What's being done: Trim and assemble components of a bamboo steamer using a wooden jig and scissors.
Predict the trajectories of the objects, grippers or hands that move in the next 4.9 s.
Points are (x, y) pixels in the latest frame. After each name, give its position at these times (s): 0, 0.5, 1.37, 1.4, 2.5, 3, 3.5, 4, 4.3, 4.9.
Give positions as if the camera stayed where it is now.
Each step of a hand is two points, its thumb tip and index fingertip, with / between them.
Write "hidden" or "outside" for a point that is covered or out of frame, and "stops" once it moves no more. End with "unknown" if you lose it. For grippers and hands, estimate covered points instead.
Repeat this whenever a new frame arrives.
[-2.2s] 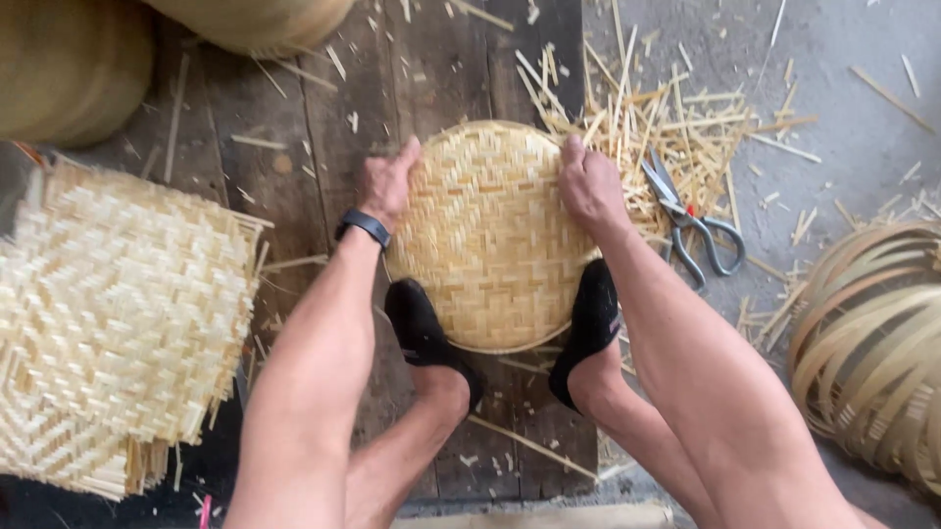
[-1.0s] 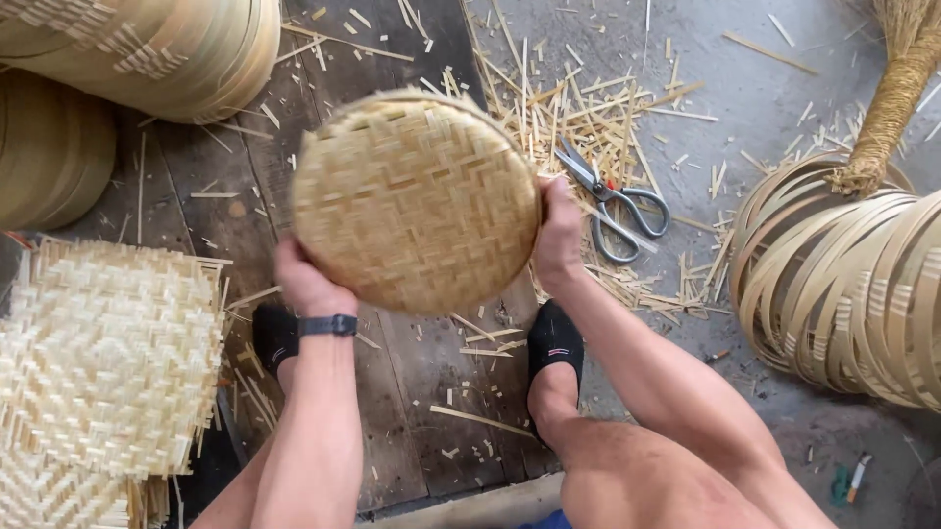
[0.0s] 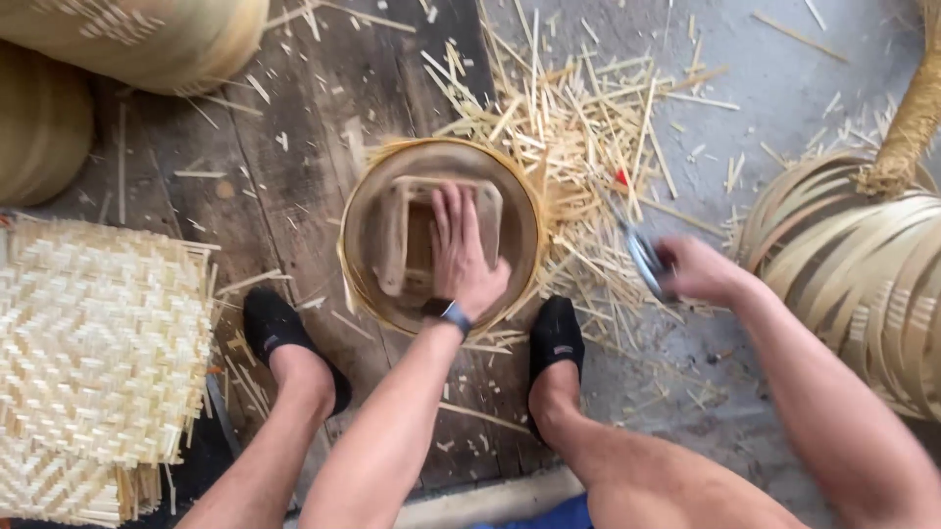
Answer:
round wooden jig: (440, 235) (438, 235) (459, 247) (457, 247) (452, 251) (443, 260) (449, 260) stops
round woven bamboo tray: (440, 235) (438, 235) (459, 247) (457, 247) (452, 251) (443, 260) (449, 260) stops
metal scissors: (638, 247) (654, 194) (562, 194) (568, 197) (598, 189) (552, 190) (543, 195) (532, 187) (552, 192) (532, 182)
pile of bamboo scraps: (585, 147) (735, 50) (759, 23) (759, 23) hidden hidden hidden hidden hidden hidden
left hand: (500, 253)/(453, 186) (498, 255)/(477, 185) (505, 297)/(530, 246) (502, 296)/(529, 248) (497, 304)/(503, 272) (485, 216)/(387, 221) (500, 233)/(408, 208) (503, 253)/(426, 201) (505, 270)/(446, 200) (494, 294)/(475, 208)
right hand: (656, 290)/(653, 270) (627, 209)/(641, 211) (580, 217)/(608, 196) (589, 216)/(615, 202) (614, 211)/(636, 212) (588, 198)/(604, 192) (566, 226)/(594, 194) (560, 211)/(587, 187) (566, 211)/(593, 186) (563, 204)/(590, 179)

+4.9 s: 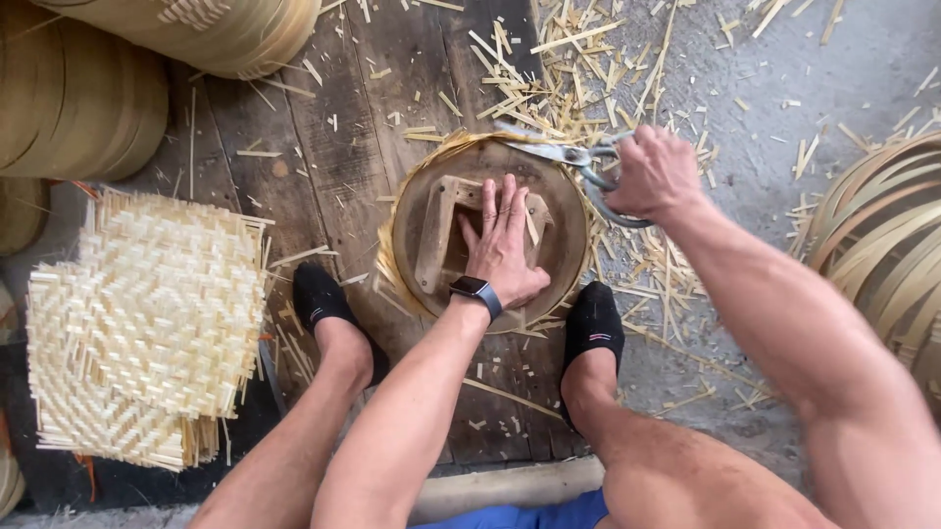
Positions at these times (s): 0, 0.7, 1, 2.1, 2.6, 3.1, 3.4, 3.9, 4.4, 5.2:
metal scissors: (578, 157) (601, 168) (580, 161) (611, 165) (607, 176) (608, 176) (607, 173) (604, 179) (632, 161) (693, 165)
left hand: (532, 272)/(517, 183) (531, 241)/(483, 201) (532, 235)/(467, 194) (496, 287)/(513, 223) (489, 291)/(522, 238) (555, 226)/(475, 180) (551, 243)/(486, 178) (555, 253)/(496, 182) (540, 274)/(511, 188) (518, 162)/(516, 141)
right hand: (611, 181)/(642, 155) (637, 185)/(653, 168) (611, 173)/(629, 154) (633, 180)/(658, 169) (621, 204)/(656, 188) (617, 199)/(650, 175) (638, 195)/(653, 182) (635, 204)/(655, 199) (650, 183)/(680, 186) (687, 205)/(732, 178)

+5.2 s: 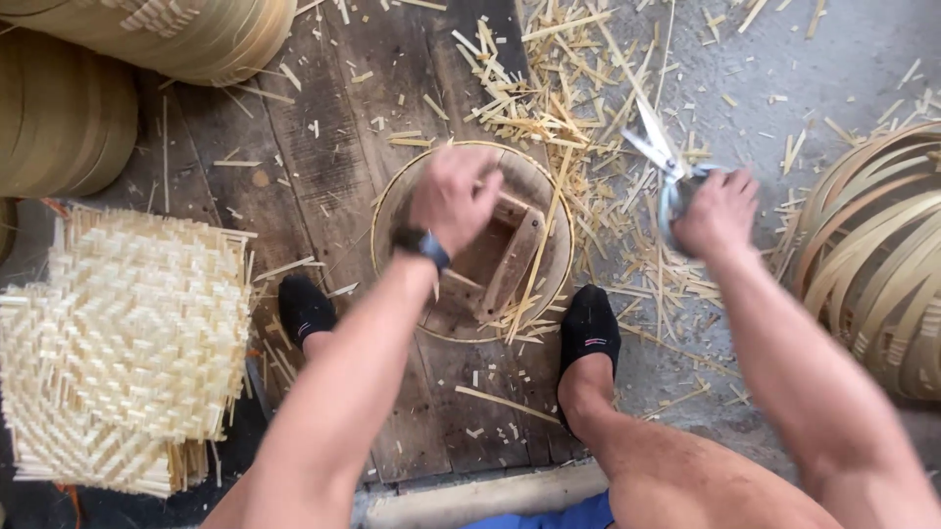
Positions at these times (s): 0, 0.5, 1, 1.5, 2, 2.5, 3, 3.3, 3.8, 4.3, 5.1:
round wooden jig: (472, 242) (472, 242) (472, 242) (472, 242) (482, 235) (472, 216) (504, 237) (589, 268) (833, 265) (647, 307) (360, 305)
round woven bamboo tray: (472, 242) (471, 244) (474, 239) (476, 247) (483, 234) (474, 214) (493, 205) (514, 181) (517, 163) hidden hidden
metal scissors: (675, 169) (641, 196) stops
square woven bamboo mat: (150, 322) (150, 322) (150, 322) (150, 322) (150, 322) (150, 322) (150, 322) (150, 322) (150, 322) (150, 322) (21, 420)
left hand: (499, 178)/(497, 157) (520, 151)/(509, 153) (455, 128)/(435, 156) (398, 195)/(389, 191) (409, 287)/(404, 285) (448, 303)/(428, 301) (462, 305)/(427, 263) (447, 271)/(430, 225) (468, 234)/(478, 222) (520, 215)/(544, 236) (256, 325)/(147, 304)
right hand: (671, 209)/(714, 180) (559, 226)/(565, 226) (560, 217)/(572, 218) (636, 197)/(631, 208) (574, 242)/(573, 238) (565, 245)/(576, 241) (547, 199)/(524, 189) (681, 246)/(634, 203) outside/(908, 218) (775, 278)/(719, 210) (579, 250)/(570, 250)

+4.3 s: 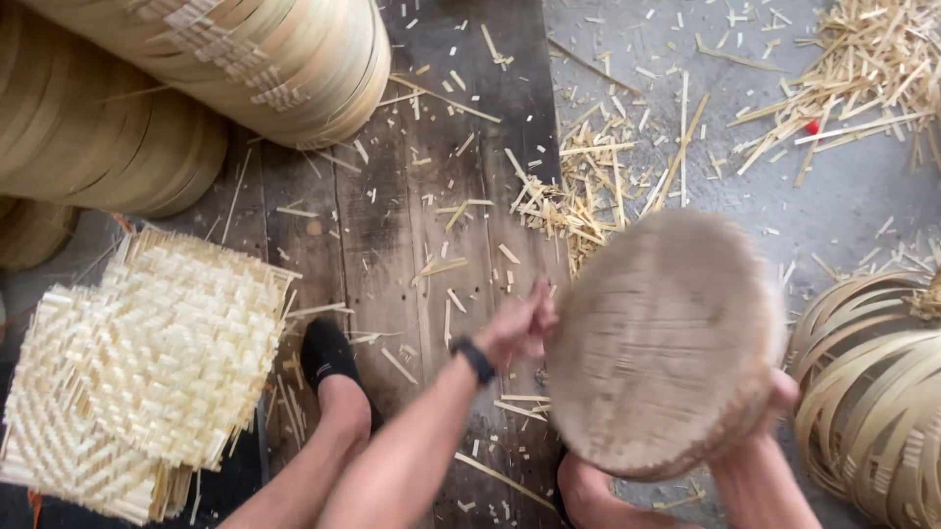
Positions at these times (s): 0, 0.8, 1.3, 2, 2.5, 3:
round wooden jig: (665, 344) (423, 309) (423, 309) (423, 309) hidden hidden
square woven bamboo mat: (188, 347) (56, 366) (47, 357) (313, 254) (459, 272) (469, 271)
left hand: (534, 275)/(551, 298) (262, 332)/(170, 290) (158, 357)/(123, 358) (241, 259)/(250, 254) (387, 280)/(375, 276) (403, 281)/(384, 298)
right hand: (754, 359)/(709, 298) (581, 316)/(572, 315) (584, 325)/(575, 325) (611, 313)/(602, 246) (544, 288)/(555, 276) (556, 280)/(593, 253)

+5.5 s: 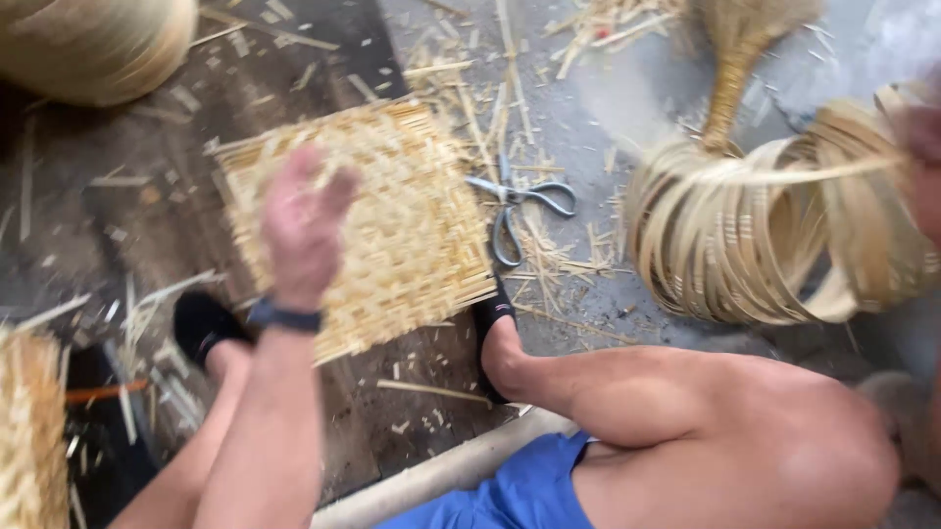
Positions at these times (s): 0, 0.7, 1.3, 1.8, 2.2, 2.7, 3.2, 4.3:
thin bamboo hoop: hidden (360, 178) (235, 205) (363, 229) (342, 208) (366, 230) (366, 234) (357, 230)
left hand: (336, 178)/(308, 149) (201, 224)/(248, 230) (337, 250)/(350, 249) (191, 230)/(217, 260) (203, 258)/(214, 240) (278, 281)/(261, 261) (277, 282)/(261, 272) (276, 233)/(253, 216)

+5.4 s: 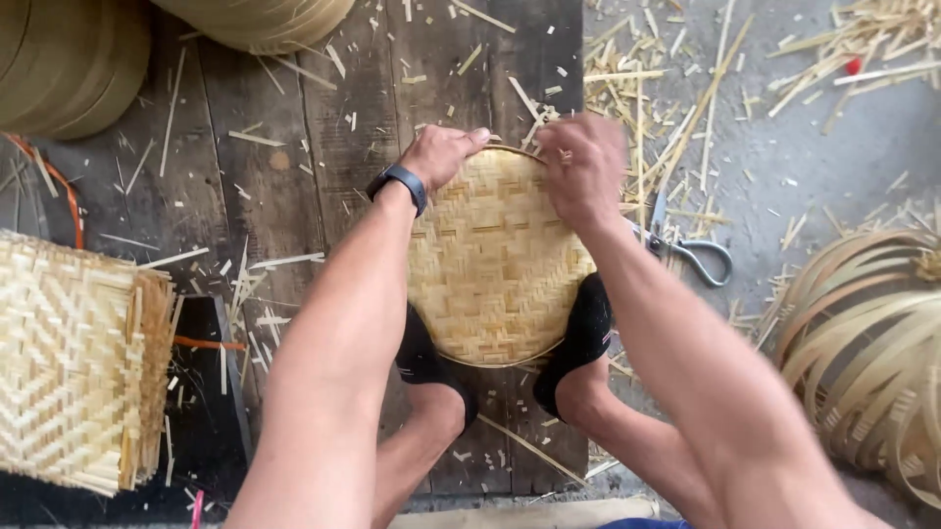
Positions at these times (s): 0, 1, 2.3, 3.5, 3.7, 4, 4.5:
round wooden jig: hidden hidden (517, 266) (503, 253) stops
metal scissors: (660, 245) (660, 245) (660, 245) (635, 269) (620, 253) (623, 225) (610, 214)
thin bamboo hoop: (497, 254) (495, 247) (515, 264) (502, 252) stops
left hand: (486, 132)/(470, 164) (371, 190)/(391, 198) (399, 227)/(418, 223) (563, 268)/(514, 216) (563, 270)/(515, 216) (566, 271)/(518, 215) (555, 296)/(528, 227)
right hand: (536, 151)/(542, 162) (691, 168)/(678, 182) (652, 259)/(634, 247) (620, 295)/(662, 277) (627, 282)/(656, 276) (633, 248)/(664, 238) (620, 243)/(657, 229)

